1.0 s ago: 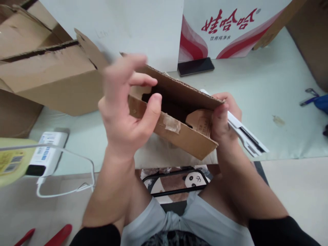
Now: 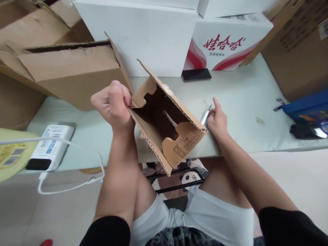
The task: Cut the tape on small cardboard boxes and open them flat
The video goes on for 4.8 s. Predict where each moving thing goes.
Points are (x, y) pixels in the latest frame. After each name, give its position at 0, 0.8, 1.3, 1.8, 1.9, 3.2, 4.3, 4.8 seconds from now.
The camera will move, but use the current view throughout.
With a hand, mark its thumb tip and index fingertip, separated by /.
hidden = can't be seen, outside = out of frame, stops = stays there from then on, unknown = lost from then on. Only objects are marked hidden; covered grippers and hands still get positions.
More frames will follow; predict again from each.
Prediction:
small brown cardboard box: (164, 120) (169, 114) (187, 128) (183, 106) (183, 104) (186, 94) (185, 93) (180, 106)
left hand: (115, 76)/(128, 107) (111, 100)/(130, 120) unknown
right hand: (211, 114)/(210, 99) (192, 140)/(185, 129) (236, 117)/(231, 119) unknown

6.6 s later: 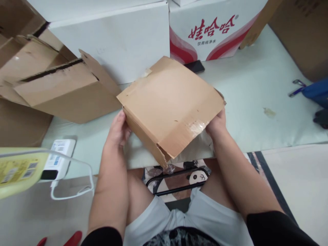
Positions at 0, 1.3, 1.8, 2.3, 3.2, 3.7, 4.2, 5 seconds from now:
small brown cardboard box: (172, 109) (184, 98) (236, 61) (271, 36) stops
small brown cardboard box: (69, 90) (69, 90) (69, 90) (69, 90) (81, 100) (123, 122) (135, 116) (154, 121)
left hand: (124, 110)/(132, 110) (133, 108)/(129, 107) (132, 109)/(134, 113) (122, 101)/(133, 109) (42, 127)/(51, 132) (26, 130)/(42, 113) (64, 111)/(77, 114) unknown
right hand: (198, 105)/(204, 94) (223, 112)/(226, 112) unknown

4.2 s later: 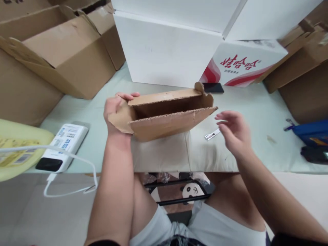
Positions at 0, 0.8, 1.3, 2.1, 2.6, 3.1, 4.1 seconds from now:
small brown cardboard box: (164, 116) (200, 125) (206, 115) (208, 119) (205, 120) (186, 99) (204, 108)
right hand: (219, 125)/(220, 117) (258, 126)/(237, 121) (234, 124)/(247, 108) (234, 122)/(239, 112) (232, 124)/(222, 117) (237, 126)/(232, 114) (227, 140)/(209, 124)

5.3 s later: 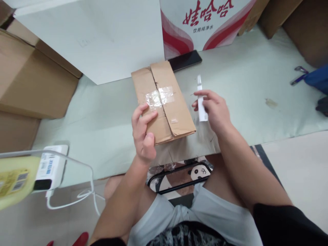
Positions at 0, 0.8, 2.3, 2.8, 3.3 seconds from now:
small brown cardboard box: (163, 103) (171, 109) (175, 110) (143, 92) (161, 101)
silver utility knife: (201, 100) (209, 120) hidden (196, 109) hidden
left hand: (152, 133)/(159, 116) (175, 147)/(178, 120) (166, 143)/(167, 118) (108, 118)/(123, 119) (137, 133)/(130, 115)
right hand: (202, 100)/(193, 95) (185, 109)/(181, 107) unknown

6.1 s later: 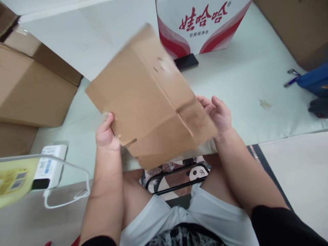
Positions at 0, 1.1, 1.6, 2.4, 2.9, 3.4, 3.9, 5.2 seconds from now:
small brown cardboard box: (151, 103) outside (241, 17) stops
small brown cardboard box: (33, 89) (33, 89) (33, 89) (54, 87) (136, 114) (163, 126) (154, 132) (156, 93)
left hand: (115, 112)/(116, 108) (115, 110)/(120, 114) (94, 116)/(101, 120) (45, 132)/(47, 140) outside (87, 118)/(74, 98) (106, 107)/(100, 96) (113, 109)/(134, 125)
right hand: (209, 95)/(190, 101) (288, 27)/(312, 6) (191, 73)/(193, 64) (1, 103)/outside (77, 150)/(81, 164) (135, 163)/(143, 146) (143, 167)/(132, 138) (161, 135)/(153, 111)

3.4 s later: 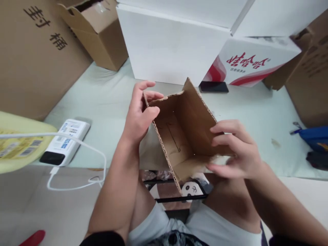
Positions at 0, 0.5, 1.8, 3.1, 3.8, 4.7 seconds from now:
small brown cardboard box: (184, 133) (171, 136) (183, 102) (191, 111) stops
silver utility knife: (211, 133) (211, 133) hidden (224, 114) (260, 126) (242, 126)
left hand: (160, 107)/(153, 86) (174, 103)/(167, 92) (165, 105)/(170, 124) (203, 145)/(203, 123) (213, 149)/(211, 128) (213, 149)/(211, 128)
right hand: (211, 161)/(214, 148) (207, 167)/(193, 137) (228, 143)/(221, 121) (221, 122)/(220, 118) (240, 127)/(232, 120) (225, 126)/(219, 122)

